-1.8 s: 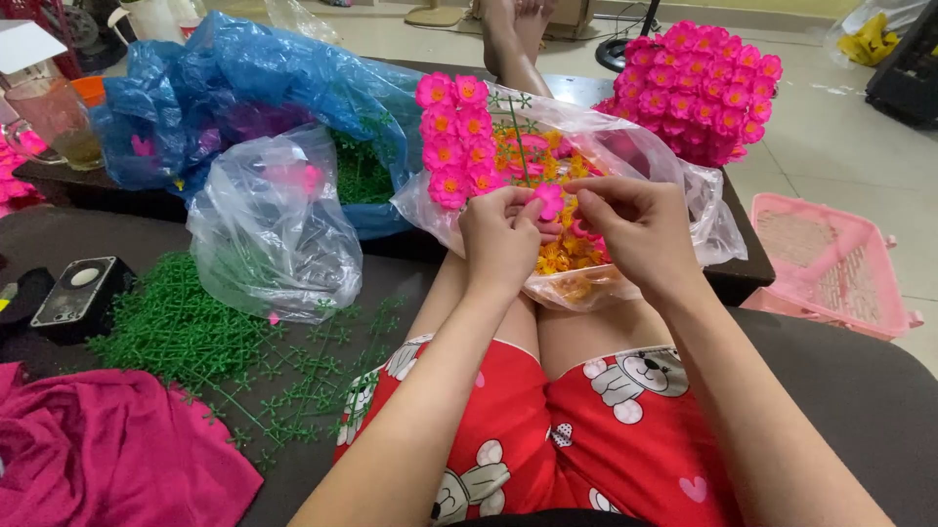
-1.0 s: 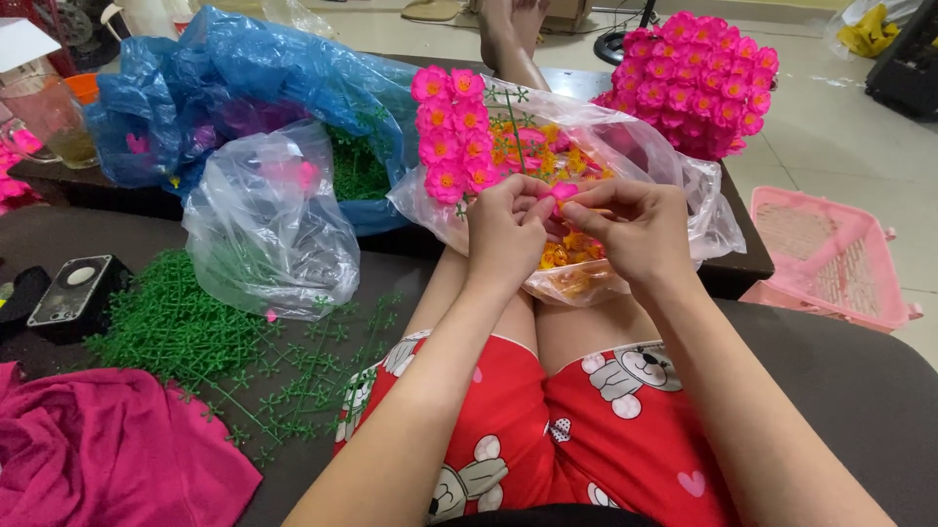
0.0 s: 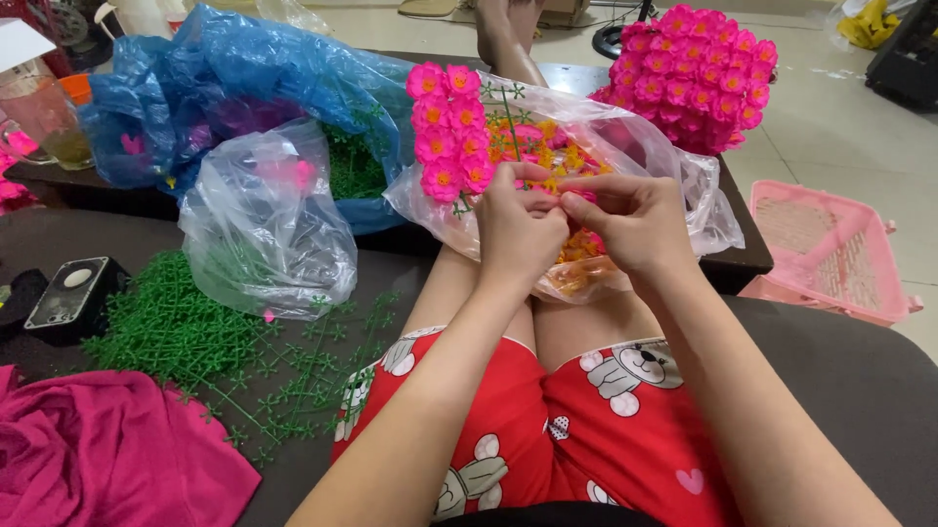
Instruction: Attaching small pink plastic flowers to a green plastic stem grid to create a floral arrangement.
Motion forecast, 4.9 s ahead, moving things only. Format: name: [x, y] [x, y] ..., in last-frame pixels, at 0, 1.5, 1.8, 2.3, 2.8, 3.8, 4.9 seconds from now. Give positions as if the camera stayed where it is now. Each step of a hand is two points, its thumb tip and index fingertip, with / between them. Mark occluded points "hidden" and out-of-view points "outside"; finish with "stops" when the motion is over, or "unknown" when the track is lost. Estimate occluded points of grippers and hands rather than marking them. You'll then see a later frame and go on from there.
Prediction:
pink flower with yellow center: [577, 198] [610, 169] [608, 178] [615, 164] [603, 173] [581, 189] [668, 188]
pink petal layer: hidden [568, 190] [563, 199] [548, 192] [557, 183] [576, 189] hidden
left hand: [555, 209]/[546, 177] [558, 192]/[563, 188] [554, 191]/[555, 186] [545, 182]/[540, 179] [545, 175]/[546, 170] [564, 186]/[580, 173] [598, 191]/[607, 182]
right hand: [558, 198]/[558, 178] [571, 183]/[598, 152] [579, 205]/[601, 171] [592, 166]/[593, 147] [548, 199]/[560, 180] [565, 191]/[592, 180] [658, 168]/[659, 178]

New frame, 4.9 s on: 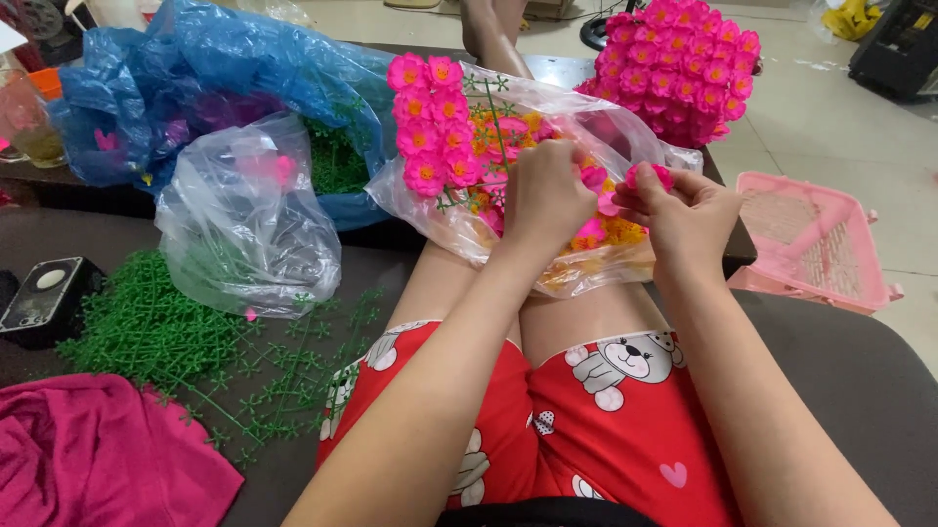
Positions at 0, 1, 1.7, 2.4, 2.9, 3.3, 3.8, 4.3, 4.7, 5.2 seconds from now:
pink flower with yellow center: [648, 179] [621, 176] [613, 161] [614, 171] [597, 159] [575, 158] [573, 177] [584, 187] [583, 184] [562, 177]
pink petal layer: [592, 179] [585, 187] [575, 175] [569, 175] [544, 173] [557, 172] [565, 181] hidden hidden hidden
left hand: [578, 183]/[587, 174] [588, 196]/[574, 167] [555, 165]/[553, 162] [570, 164]/[559, 163] [538, 153]/[534, 164] [555, 147]/[555, 150] [561, 160]/[566, 159] [579, 166]/[583, 165] [563, 141]/[577, 156] [428, 198]/[405, 193]
right hand: [637, 159]/[639, 169] [584, 175]/[606, 168] [563, 168]/[603, 140] [567, 177]/[603, 158] [580, 159]/[591, 134] [549, 188]/[574, 166] [561, 197]/[580, 175] [574, 192]/[593, 172] [562, 189]/[579, 164] [546, 178]/[561, 165]

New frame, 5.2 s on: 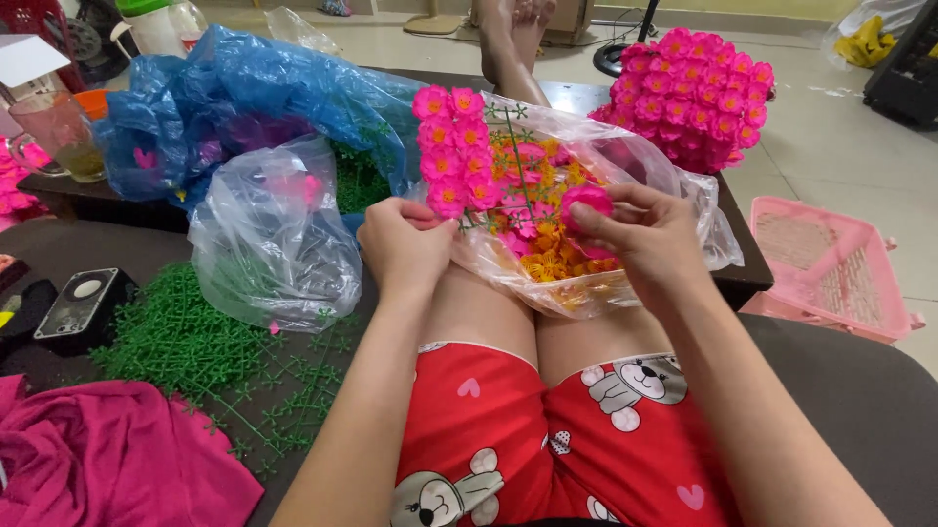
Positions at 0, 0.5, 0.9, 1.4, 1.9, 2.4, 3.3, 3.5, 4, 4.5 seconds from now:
pink flower with yellow center: [585, 206] [505, 229] [498, 236] [493, 237] [496, 236] [495, 235] [457, 232] stops
left hand: [455, 224]/[433, 219] [471, 226]/[468, 221] [483, 214]/[491, 207] [480, 220]/[493, 214] [479, 224]/[492, 215] [478, 229]/[487, 221] [626, 214]/[626, 207] [607, 213]/[608, 205] [574, 252]/[568, 223] [517, 229]/[522, 213]
right hand: [570, 207]/[584, 195] [498, 243]/[514, 220] [483, 239]/[492, 226] [488, 241]/[496, 228] [489, 236]/[496, 225] [485, 231]/[524, 209] [596, 197]/[593, 185] [605, 190]/[602, 183] [587, 173]/[605, 174] [588, 171]/[604, 169]

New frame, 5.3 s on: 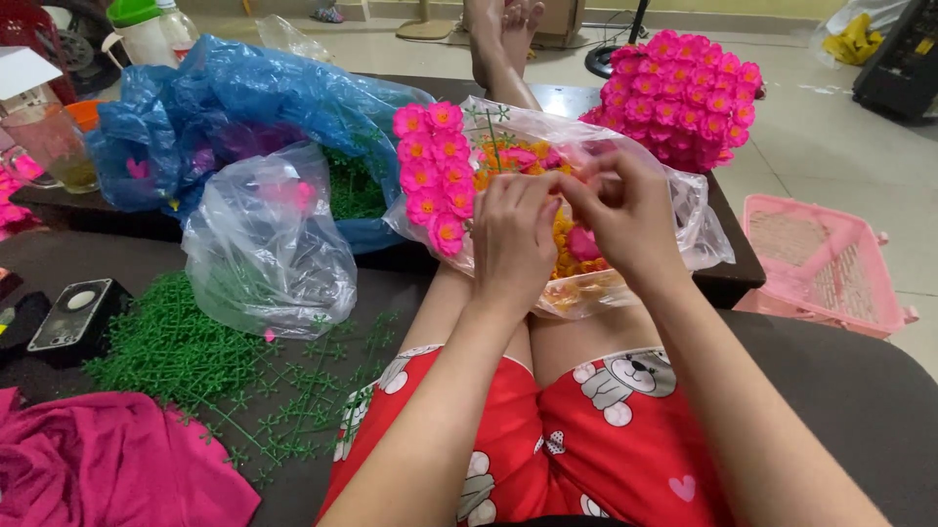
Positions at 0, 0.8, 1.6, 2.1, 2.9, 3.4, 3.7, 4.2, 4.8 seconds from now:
pink petal piece: hidden hidden [609, 234] [597, 235] [596, 221] [572, 219] stops
left hand: [554, 199]/[562, 183] [571, 215]/[563, 219] [591, 250]/[573, 229] [571, 212]/[555, 219] [588, 207]/[578, 192] [559, 210]/[558, 201] [562, 214]/[564, 203] [560, 225]/[584, 226] [552, 223]/[578, 222]
right hand: [557, 178]/[576, 177] [572, 215]/[577, 211] [669, 202]/[668, 203] [615, 238]/[621, 226] [590, 216]/[602, 216] [586, 216]/[590, 219] [579, 222]/[586, 217] [581, 217]/[587, 218] [581, 225]/[583, 230]

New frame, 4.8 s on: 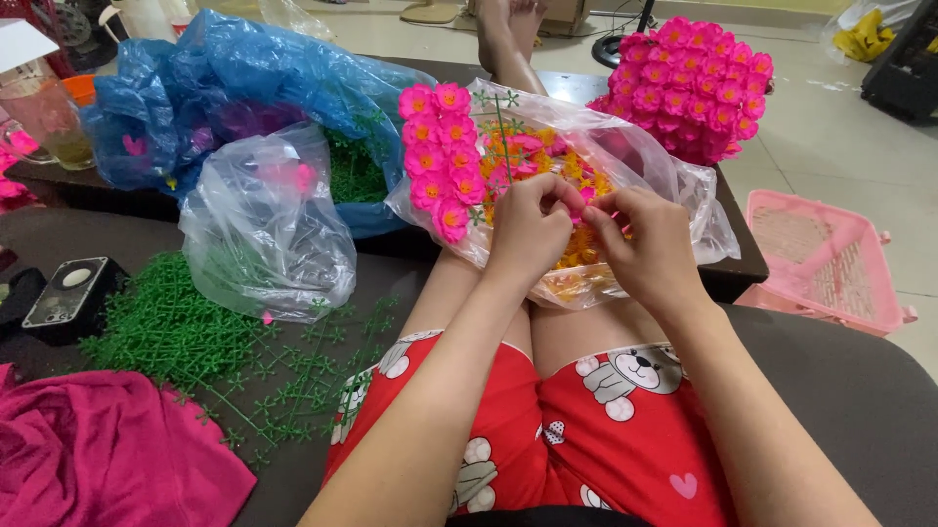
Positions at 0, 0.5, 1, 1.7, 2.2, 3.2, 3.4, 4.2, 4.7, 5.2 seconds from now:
left hand: [558, 207]/[584, 206] [558, 207]/[585, 209] [564, 224]/[593, 222] [578, 199]/[576, 200] [583, 219]/[591, 206] [584, 214]/[571, 188] [584, 219]/[576, 191] [572, 228]/[594, 224] [585, 214]/[580, 214] [584, 214]/[582, 211]
right hand: [588, 209]/[589, 215] [587, 213]/[586, 215] [603, 211]/[589, 216] [581, 207]/[577, 192] [582, 202]/[589, 198] [577, 222]/[589, 213] [579, 231]/[592, 217] [605, 204]/[592, 207] [597, 207]/[582, 204] [582, 206]/[578, 201]

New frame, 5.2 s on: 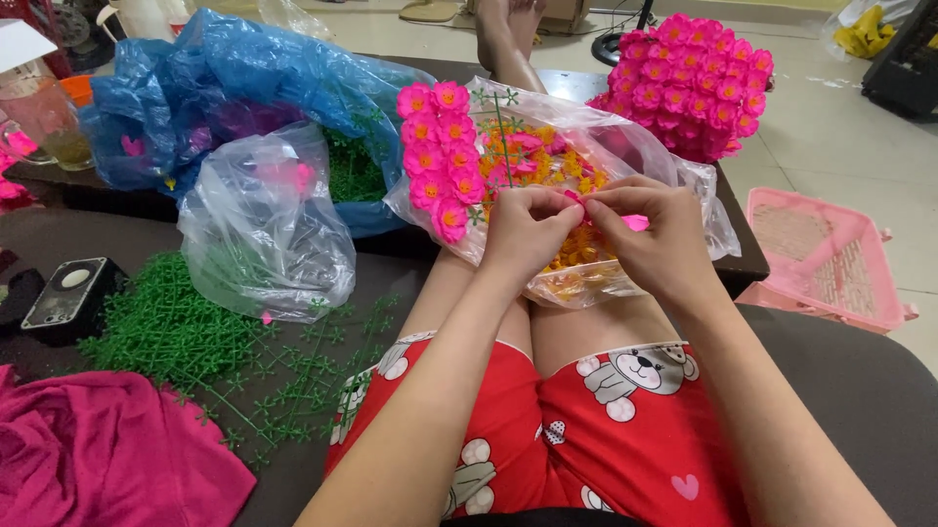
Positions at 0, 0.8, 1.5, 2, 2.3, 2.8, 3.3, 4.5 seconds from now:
pink petal piece: [576, 202] [578, 198] [610, 212] [583, 205] [579, 191] [575, 200] [562, 201] [584, 201]
left hand: [584, 212]/[583, 209] [585, 211]/[585, 205] [600, 228]/[592, 217] [566, 204]/[571, 204] [584, 196]/[558, 191] [572, 197]/[559, 180] [546, 192]/[546, 184] [569, 190]/[581, 187]
right hand: [583, 203]/[578, 198] [590, 202]/[582, 203] [634, 197]/[630, 195] [577, 237]/[585, 192] [584, 199]/[593, 193] [587, 206]/[590, 202] [595, 195]/[594, 178] [585, 191]/[594, 187]

